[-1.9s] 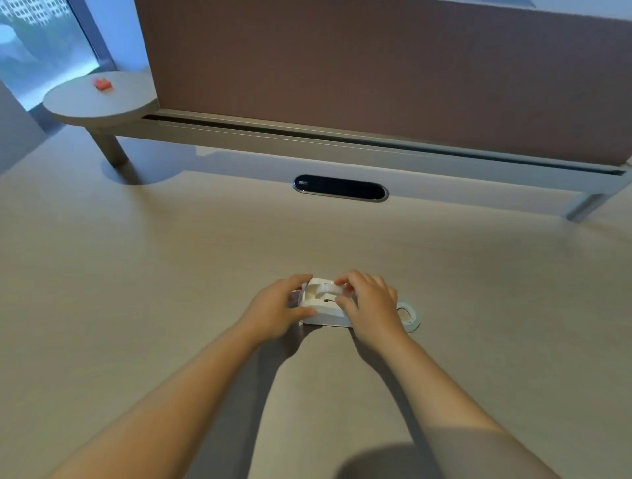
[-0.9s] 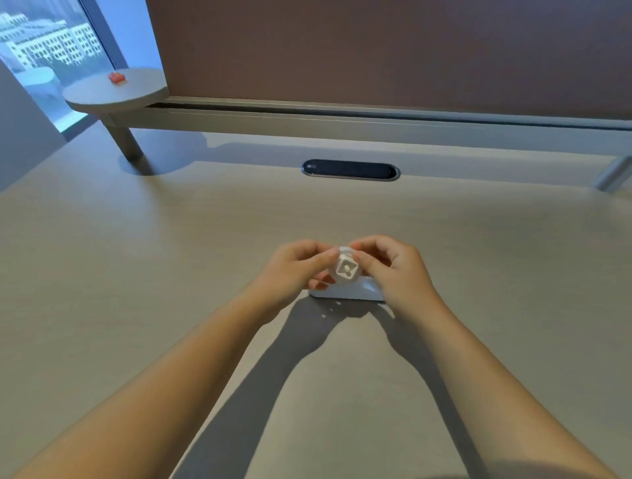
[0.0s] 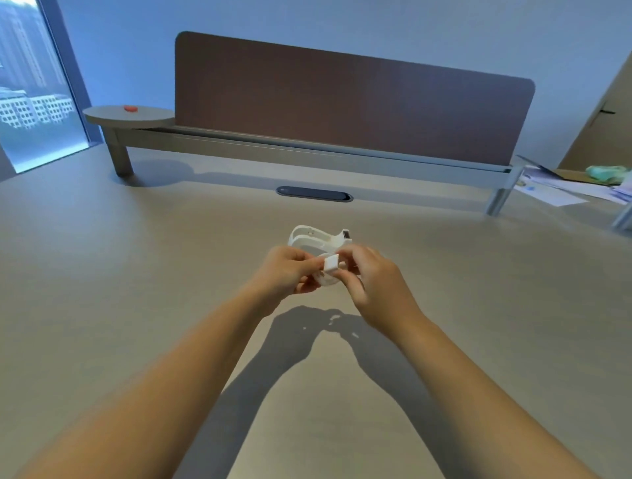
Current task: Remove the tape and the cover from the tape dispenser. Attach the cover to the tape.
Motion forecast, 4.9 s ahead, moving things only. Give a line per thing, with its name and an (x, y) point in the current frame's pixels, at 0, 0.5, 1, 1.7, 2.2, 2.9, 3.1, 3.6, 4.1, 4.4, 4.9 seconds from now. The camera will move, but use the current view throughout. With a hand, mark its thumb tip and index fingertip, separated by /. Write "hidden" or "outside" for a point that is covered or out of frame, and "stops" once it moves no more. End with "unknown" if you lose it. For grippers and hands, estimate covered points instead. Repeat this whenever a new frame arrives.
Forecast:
small white square spindle hub: (332, 264) (381, 280) (411, 276) (413, 281) (345, 268) (333, 261) (330, 262) (326, 262) (327, 270) stops
white plastic ring (empty tape core): (326, 271) (327, 291) hidden hidden (333, 297) stops
translucent pale blue tape roll: (374, 257) (374, 257) (376, 261) (380, 266) (335, 272) (326, 264) (325, 264) (329, 262) (328, 270) stops
left hand: (326, 257)/(329, 272) (324, 275)/(316, 279) (370, 260)/(368, 256) (386, 255)/(390, 254) (336, 259)/(349, 263) (323, 254)/(332, 256) (321, 254)/(330, 256) (319, 251)/(332, 250) (329, 266)/(327, 265) stops
right hand: (332, 264)/(331, 252) (379, 276)/(377, 273) (402, 275)/(406, 269) (411, 277)/(411, 274) (343, 268)/(343, 261) (332, 260)/(333, 254) (329, 261)/(332, 255) (324, 259)/(342, 245) (331, 257)/(334, 260) (326, 261)/(330, 260) (327, 261)/(332, 261)

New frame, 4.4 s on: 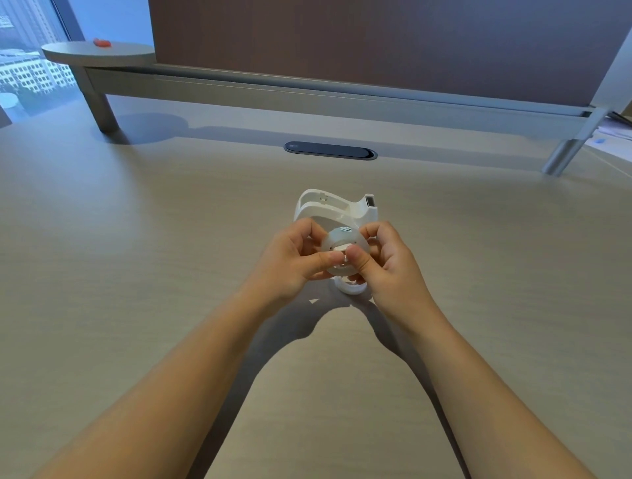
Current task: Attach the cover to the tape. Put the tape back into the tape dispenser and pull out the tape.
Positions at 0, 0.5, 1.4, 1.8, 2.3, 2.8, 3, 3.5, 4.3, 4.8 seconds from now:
small white square spindle hub: (345, 254) (346, 253) (339, 248) (339, 245) (316, 183) (323, 198) (324, 201) stops
translucent pale blue tape roll: (345, 250) (346, 249) (338, 244) (336, 241) (315, 181) (325, 193) stops
left hand: (343, 252)/(337, 247) (346, 250)/(338, 249) (328, 229)/(342, 246) (332, 230)/(344, 228) (309, 170)/(312, 167) (320, 182)/(323, 178) (324, 190)/(328, 182) (321, 183)/(325, 190) (301, 182)/(312, 180) (305, 189)/(313, 188)
right hand: (342, 239)/(348, 238) (343, 238)/(350, 239) (349, 243)/(343, 236) (346, 237)/(339, 224) (339, 217)/(350, 188) (334, 216)/(340, 194) (334, 216)/(340, 193) (334, 217)/(340, 194) (334, 184)/(327, 192) (336, 183)/(330, 189)

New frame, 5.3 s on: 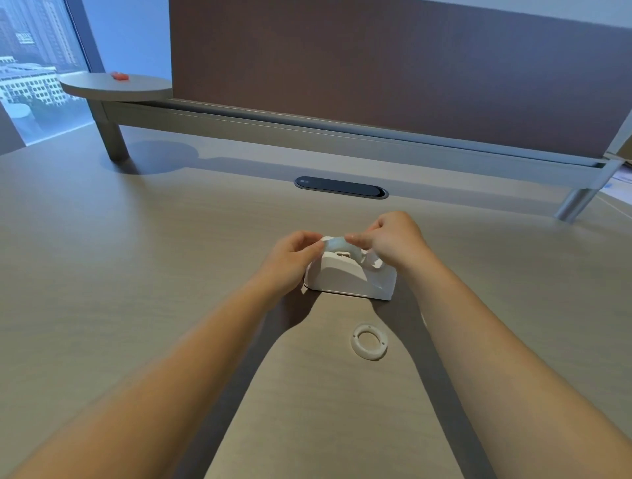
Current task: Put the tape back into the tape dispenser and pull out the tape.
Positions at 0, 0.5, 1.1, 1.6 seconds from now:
left hand: (324, 237)/(329, 237) (329, 242)/(326, 238) (341, 256)/(324, 234) (343, 257)/(328, 237)
right hand: (339, 233)/(361, 246) (385, 224)/(386, 225) (387, 256)/(399, 255) (387, 265)/(395, 261)

